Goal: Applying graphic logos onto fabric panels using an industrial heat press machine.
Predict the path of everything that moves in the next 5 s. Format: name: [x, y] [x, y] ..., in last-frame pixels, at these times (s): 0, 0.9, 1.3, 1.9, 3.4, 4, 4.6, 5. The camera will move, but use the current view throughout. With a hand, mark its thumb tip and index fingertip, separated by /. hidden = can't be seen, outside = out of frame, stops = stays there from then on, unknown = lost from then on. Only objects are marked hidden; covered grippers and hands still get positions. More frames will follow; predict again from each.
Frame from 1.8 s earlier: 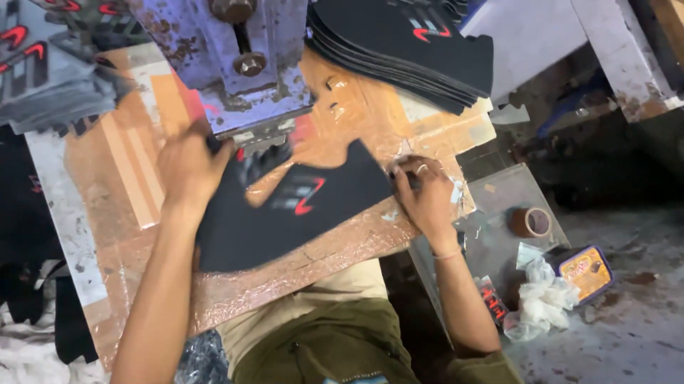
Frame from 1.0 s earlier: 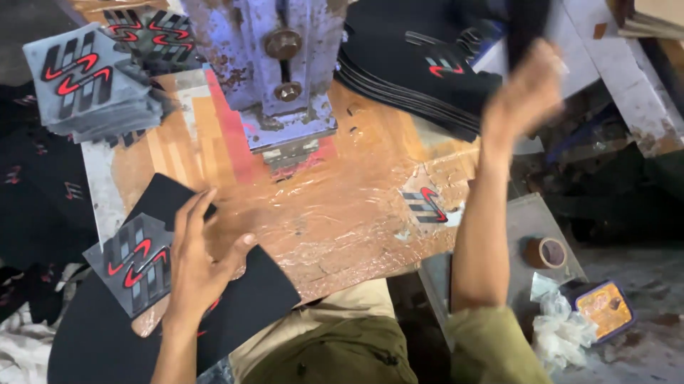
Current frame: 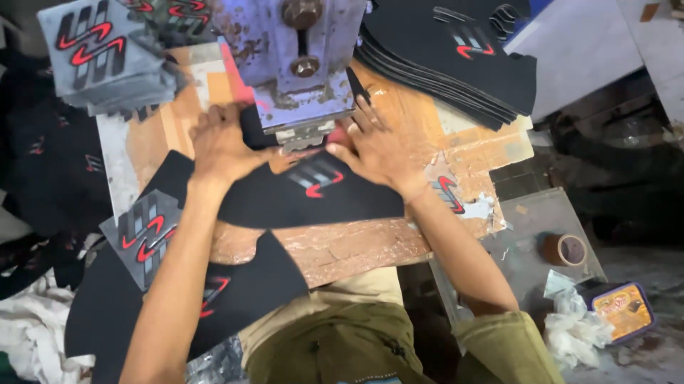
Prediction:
black fabric shoe panel: [128, 304] [128, 304] [128, 304] [128, 304] [128, 304] [128, 304] [128, 304] [198, 373]
black fabric shoe panel: [278, 187] [259, 207] stops
clear logo transfer sheet: [144, 237] [144, 237] [144, 237] [144, 237] [144, 237] [144, 237] [144, 237] [185, 292]
clear logo transfer sheet: [447, 192] [467, 239] [308, 179] [307, 141] [294, 145] stops
left hand: [278, 151]/[239, 105] [299, 197]/[288, 158] [295, 197]/[284, 166] [293, 184]/[264, 138] [293, 177]/[268, 135] [293, 178]/[270, 135] [159, 231]/[113, 199] [155, 275]/[126, 257]
right hand: [334, 145]/[346, 110] [484, 223]/[495, 220] [337, 168]/[333, 153] [349, 108]/[356, 65] [343, 111]/[349, 79] [347, 101]/[356, 67] [410, 163]/[414, 149] [358, 256]/[359, 247]

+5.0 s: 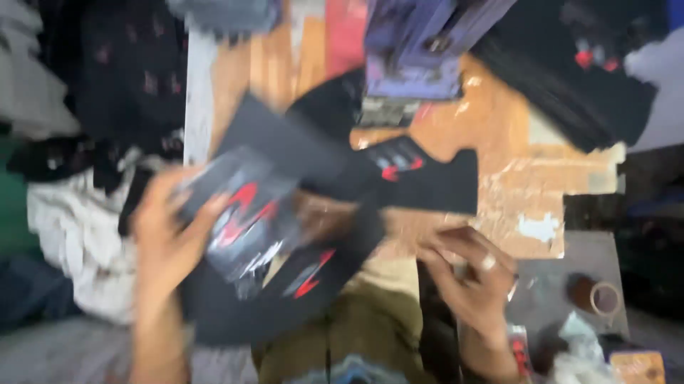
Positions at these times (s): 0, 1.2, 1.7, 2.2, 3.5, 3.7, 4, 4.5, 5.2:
black fabric shoe panel: [240, 299] [257, 231] [260, 246] [250, 247] hidden hidden hidden hidden hidden
black fabric shoe panel: [347, 149] [347, 149] [347, 149] [347, 149] [202, 217] [207, 226] [186, 218] stops
black fabric shoe panel: [566, 48] [566, 48] hidden hidden [620, 56] outside [351, 202] [336, 144] [351, 157]
clear logo transfer sheet: [244, 219] [424, 217] [493, 173] [521, 178] [521, 178] [521, 178] [521, 178] [521, 178] [556, 205]
clear logo transfer sheet: [373, 106] [373, 106] [373, 106] [373, 106] [219, 149] [219, 146] [213, 154] stops
left hand: [221, 194]/[199, 168] [367, 241]/[364, 181] [229, 195]/[215, 173] [214, 191]/[206, 157] [194, 158]/[165, 152] [237, 150]/[202, 111] [353, 170]/[345, 124] [349, 109]/[321, 51] [369, 160]/[371, 122]
right hand: [427, 231]/[434, 222] [456, 229]/[454, 223] [527, 179]/[529, 166] unknown

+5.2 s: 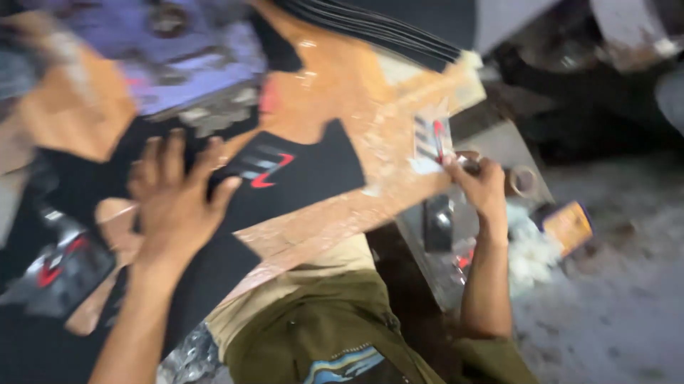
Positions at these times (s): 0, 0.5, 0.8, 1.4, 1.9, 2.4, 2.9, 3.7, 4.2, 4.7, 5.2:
black fabric shoe panel: [59, 331] [59, 331] [59, 331] [59, 331] [59, 331] [59, 331] [59, 331] [59, 331] [124, 370] [147, 349] [149, 344]
clear logo transfer sheet: [432, 139] [275, 216] [237, 132] [217, 113] [208, 123] stops
clear logo transfer sheet: [59, 256] [59, 256] [59, 256] [59, 256] [59, 256] [59, 256] [59, 256] [59, 256] [97, 290] [190, 295] [273, 346]
left hand: [233, 181]/[214, 142] [228, 179]/[197, 136] [227, 182]/[199, 143] [215, 169]/[187, 129] [214, 164]/[171, 119] [193, 149]/[164, 114] [185, 144]/[164, 111] [121, 184]/[61, 144] [41, 314]/[18, 290] [66, 236]/[29, 264] [118, 302]/outside
right hand: [444, 160]/[470, 144] [330, 200]/[327, 192] [275, 125]/[271, 120] [268, 56]/[261, 33] [272, 65]/[268, 37] [270, 51]/[267, 16] [266, 54]/[262, 21] [291, 75]/[291, 45] [190, 268]/[152, 228] [197, 298]/[194, 292] [273, 362]/[261, 360]

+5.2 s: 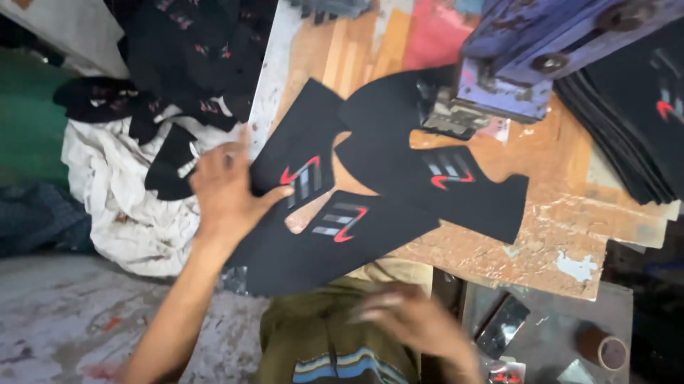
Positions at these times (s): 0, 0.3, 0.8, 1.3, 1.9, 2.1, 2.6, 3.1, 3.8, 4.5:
black fabric shoe panel: [283, 235] [147, 165] hidden hidden hidden hidden hidden hidden hidden hidden
black fabric shoe panel: [395, 149] [395, 149] [395, 149] [395, 149] [395, 149] [384, 148] [235, 192] stops
black fabric shoe panel: [641, 91] [641, 91] [641, 91] [641, 91] [641, 91] [641, 91] [658, 81] [431, 205] [420, 152] [416, 152]
clear logo transfer sheet: [433, 115] [433, 115] [433, 115] [433, 115] [433, 115] [433, 115] [283, 120] [273, 127] stops
clear logo transfer sheet: hidden hidden hidden outside [517, 217] [628, 224] [628, 224] [628, 224] [628, 224] [610, 274]
left hand: [289, 191]/[239, 124] [92, 153]/[90, 140] unknown
right hand: [367, 321]/[363, 312] [439, 264]/[439, 249] [466, 230]/[471, 228] [462, 224]/[468, 221] [507, 245]/[505, 234] [604, 233]/[638, 223] [682, 112]/[681, 109] [453, 270]/[448, 255] [488, 144]/[511, 115] [622, 296]/[621, 292]

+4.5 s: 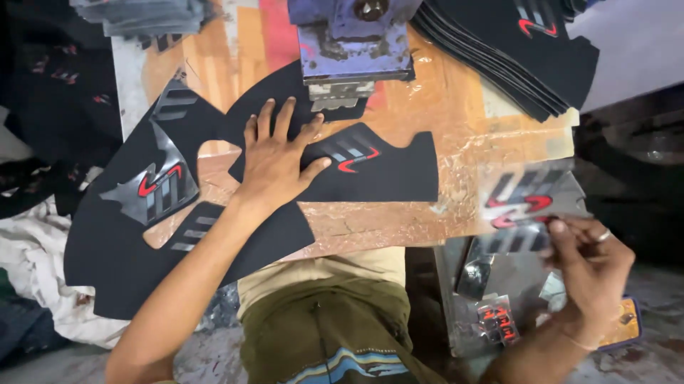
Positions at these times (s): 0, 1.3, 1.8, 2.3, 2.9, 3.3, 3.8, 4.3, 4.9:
black fabric shoe panel: [134, 256] [134, 256] [134, 256] [210, 294] [223, 265] outside hidden hidden hidden
black fabric shoe panel: [305, 160] [305, 160] [305, 160] [305, 160] [305, 160] [305, 160] [305, 160] [305, 160] [292, 182]
clear logo transfer sheet: [158, 176] [158, 176] [158, 176] [233, 211] [445, 266] hidden hidden hidden hidden
clear logo transfer sheet: [520, 208] [333, 107] hidden hidden hidden [322, 109] [322, 109] [322, 109] [313, 120]
clear logo transfer sheet: hidden hidden hidden hidden hidden hidden [153, 21] [406, 176] [477, 177]
left hand: [326, 163]/[319, 118] [327, 151]/[306, 97] [259, 142]/[229, 96] [188, 201]/[179, 189] [209, 165]/[196, 152] outside/[5, 146] [157, 70]/[167, 49] [288, 116]/[260, 74] [290, 103]/[273, 83]
right hand: [545, 221]/[545, 216] [373, 107]/[377, 90] [387, 132]/[389, 109] [244, 215]/[241, 169] [450, 240]/[446, 234] [360, 261]/[347, 242] [379, 210]/[380, 201] [421, 199]/[423, 188] [511, 53]/[523, 25]

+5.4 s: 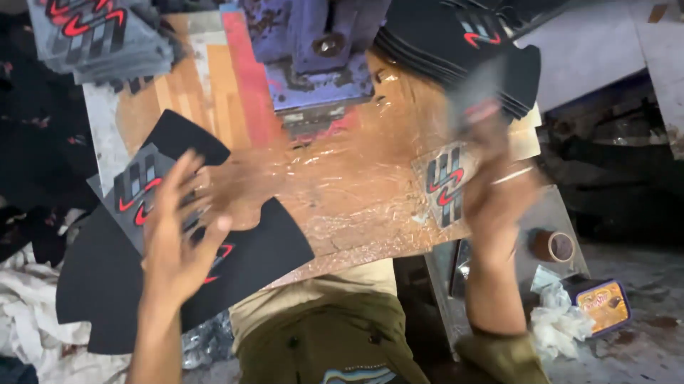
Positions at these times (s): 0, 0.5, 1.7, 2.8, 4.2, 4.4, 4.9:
black fabric shoe panel: [128, 288] [128, 288] [128, 288] [128, 288] [201, 323] [198, 315] [165, 313]
black fabric shoe panel: [481, 107] [309, 226] [282, 183] stops
clear logo transfer sheet: [139, 197] [139, 197] [139, 197] [139, 197] [175, 243] [199, 247] [315, 274]
clear logo transfer sheet: [445, 187] [445, 187] [477, 204] [306, 139] [290, 147] [290, 147] hidden
left hand: [229, 214]/[186, 156] [319, 220]/[283, 159] [308, 183]/[298, 146] [306, 181]/[280, 134] [163, 223]/[134, 216] [204, 298]/[199, 296] [291, 292]/[286, 263]
right hand: [494, 157]/[505, 150] [385, 215]/[393, 192] [501, 215]/[508, 206] [346, 131]/[348, 118] [201, 193]/[169, 172] [198, 190]/[164, 170] [327, 283]/[315, 257]

